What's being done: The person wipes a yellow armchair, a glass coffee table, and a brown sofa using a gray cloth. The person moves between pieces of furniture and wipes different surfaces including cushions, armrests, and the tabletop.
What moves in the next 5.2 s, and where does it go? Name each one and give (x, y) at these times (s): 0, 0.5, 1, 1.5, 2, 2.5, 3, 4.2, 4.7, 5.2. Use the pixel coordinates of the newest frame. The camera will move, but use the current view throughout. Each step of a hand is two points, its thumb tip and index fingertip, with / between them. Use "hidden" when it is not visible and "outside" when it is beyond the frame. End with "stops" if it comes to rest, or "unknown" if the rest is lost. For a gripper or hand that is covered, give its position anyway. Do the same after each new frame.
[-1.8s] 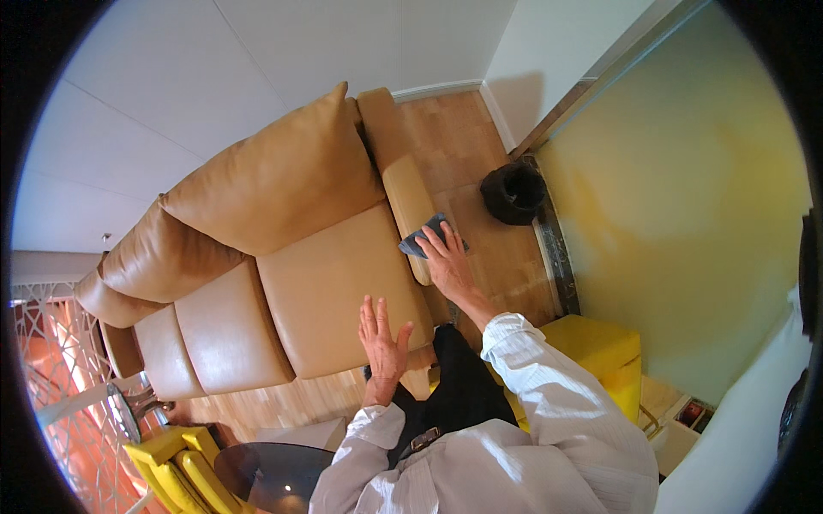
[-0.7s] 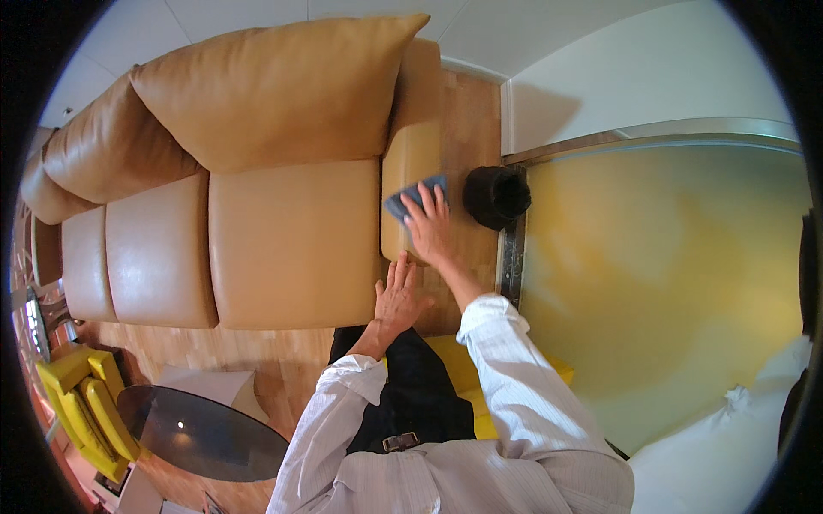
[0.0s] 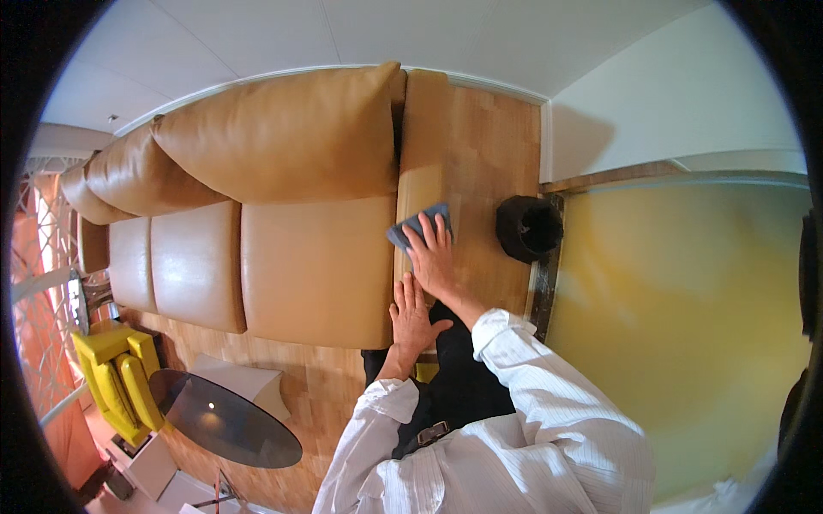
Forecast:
gray cloth: (419, 227) (418, 191) (412, 173) (420, 95) (422, 117) (422, 209) (424, 221) (412, 197) (426, 124) (356, 81)
right hand: (409, 249)/(407, 227) (407, 215)/(403, 193) (404, 194)/(400, 172) (410, 115)/(407, 95) (416, 135)/(407, 118) (425, 232)/(408, 218) (444, 236)/(423, 240) (429, 213)/(408, 214) (429, 137)/(418, 124) (365, 90)/(348, 83)

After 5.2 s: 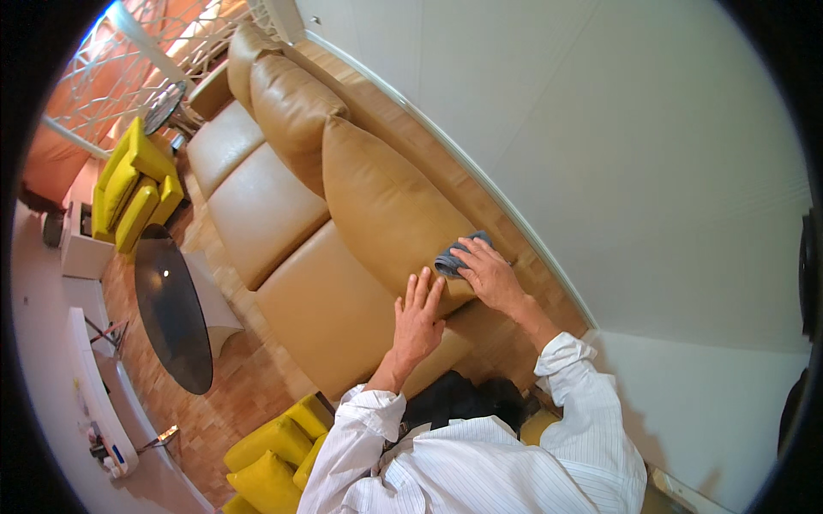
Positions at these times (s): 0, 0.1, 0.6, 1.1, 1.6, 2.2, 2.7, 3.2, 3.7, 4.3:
gray cloth: (463, 254) (451, 245) (448, 245) (393, 205) (401, 215) (360, 173) (346, 146) (435, 248) (429, 244) (406, 319)
tan leather sofa pillow: (396, 216) (396, 216) (396, 216) (396, 216) (396, 216) (396, 216) (396, 216) (396, 216) (389, 212) (359, 256)
left hand: (437, 321)/(440, 279) (436, 326)/(442, 281) (444, 320)/(443, 276) (451, 319)/(441, 281) (453, 284)/(425, 265) (458, 288)/(429, 267) (458, 289)/(429, 268) (452, 294)/(424, 273) (439, 299)/(415, 274) (377, 353)/(358, 333)
right hand: (462, 270)/(457, 249) (447, 260)/(439, 242) (451, 272)/(434, 252) (385, 230)/(370, 212) (401, 242)/(383, 227) (359, 199)/(344, 186) (340, 169)/(326, 155) (437, 273)/(418, 259) (429, 275)/(411, 260) (413, 352)/(393, 337)

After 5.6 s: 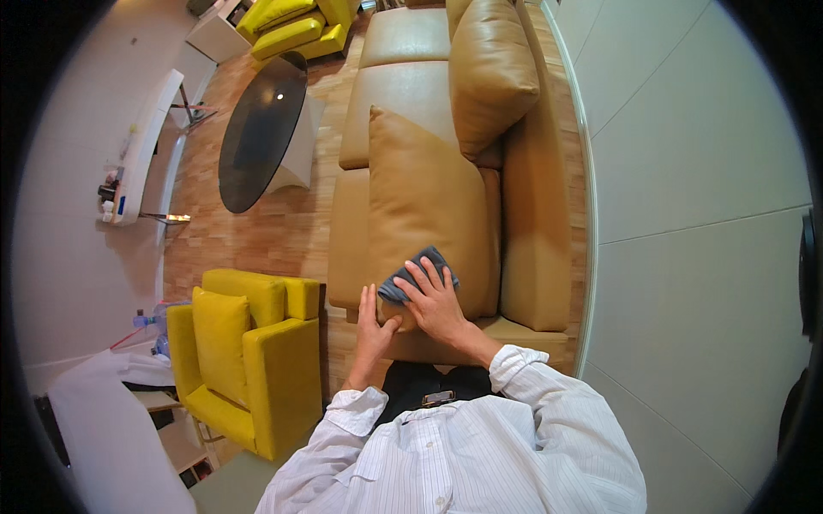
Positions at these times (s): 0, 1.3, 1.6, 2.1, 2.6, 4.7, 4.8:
gray cloth: (417, 276) (359, 216) (360, 228) (358, 211) (353, 173) (369, 216) (368, 210)
tan leather sofa pillow: (427, 216) (386, 233) (382, 233) (388, 228) (398, 231) (412, 231) (412, 231)
left hand: (398, 318)/(372, 284) (383, 295)/(353, 283) (384, 289)/(354, 273) (385, 278)/(360, 262) (387, 283)/(361, 264) (372, 282)/(351, 265) (371, 281)/(352, 265)
right hand: (409, 302)/(398, 280) (357, 234)/(349, 221) (359, 251)/(352, 240) (356, 233)/(349, 221) (346, 191)/(343, 181) (362, 240)/(353, 221) (361, 234)/(353, 215)

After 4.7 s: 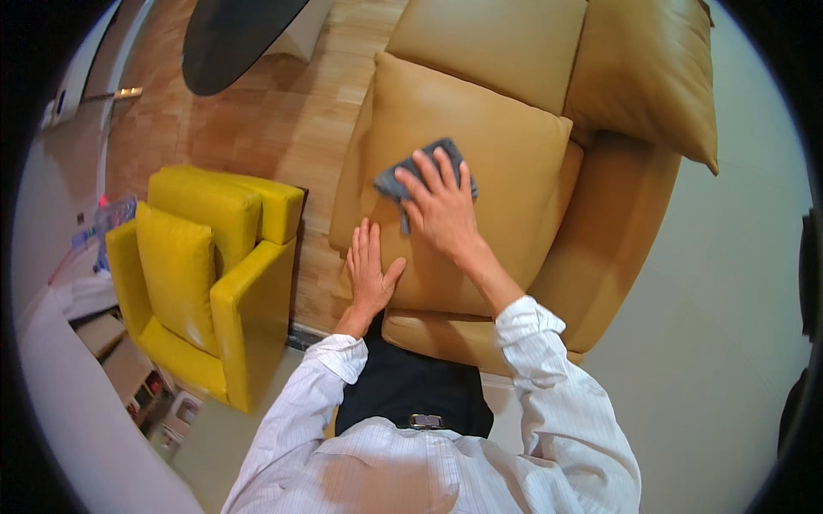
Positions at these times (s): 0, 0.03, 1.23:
gray cloth: (424, 173) (425, 164) (404, 268)
left hand: (403, 258)/(372, 223) (403, 258)/(374, 223) (349, 252)/(350, 241)
right hand: (405, 204)/(399, 174) (405, 195)/(400, 165) (399, 295)/(380, 276)

